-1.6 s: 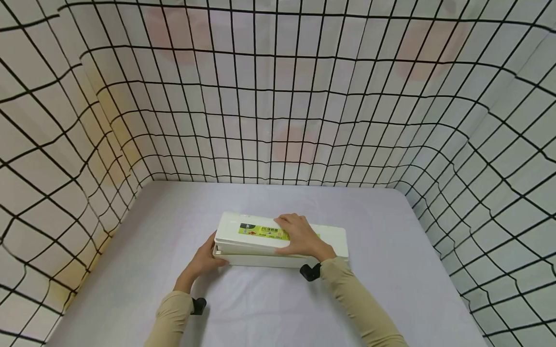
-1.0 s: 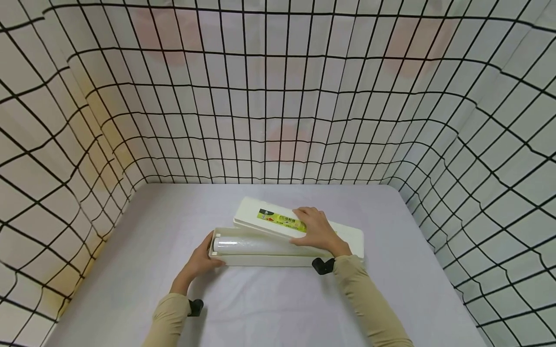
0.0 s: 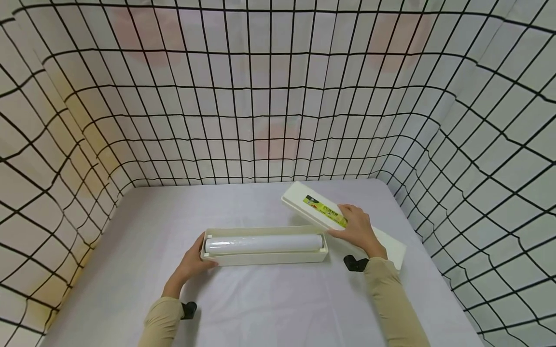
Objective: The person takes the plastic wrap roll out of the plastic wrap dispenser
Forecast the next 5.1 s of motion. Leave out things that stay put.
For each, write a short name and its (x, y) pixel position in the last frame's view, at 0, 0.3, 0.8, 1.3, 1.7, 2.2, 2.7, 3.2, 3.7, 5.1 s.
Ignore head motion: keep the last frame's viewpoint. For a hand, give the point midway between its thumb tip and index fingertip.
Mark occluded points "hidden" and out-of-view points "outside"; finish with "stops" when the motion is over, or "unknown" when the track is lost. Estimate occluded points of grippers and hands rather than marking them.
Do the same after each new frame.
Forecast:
white dispenser lid with green label: (341, 221) (361, 227) (389, 239) (403, 248) (412, 253) (418, 258) stops
right hand: (336, 217) (355, 221) (384, 230) (398, 239) (406, 245) (412, 249) (415, 252) (414, 254) (414, 252) (385, 225)

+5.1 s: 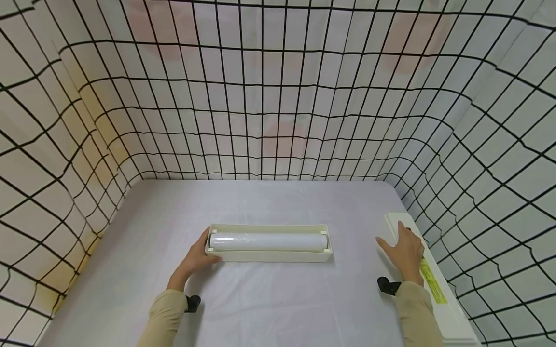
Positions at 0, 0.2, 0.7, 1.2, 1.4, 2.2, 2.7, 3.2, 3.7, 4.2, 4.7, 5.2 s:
right hand: (392, 228) (382, 226) (364, 221) (350, 220) (342, 219) (308, 228) (298, 232) (292, 237) (292, 239) (292, 239) (293, 238) (294, 235)

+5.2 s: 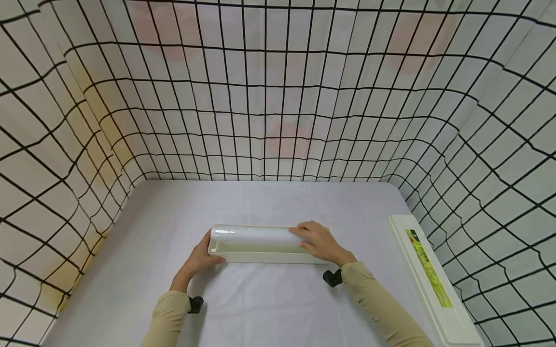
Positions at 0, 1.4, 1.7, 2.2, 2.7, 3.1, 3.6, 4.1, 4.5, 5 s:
plastic wrap roll: (270, 234) (315, 211) (333, 210) (358, 219) (377, 234) (383, 237) (386, 242) stops
right hand: (297, 236) (343, 220) (358, 222) (383, 235) (402, 251) (407, 256) (405, 261) (402, 264) stops

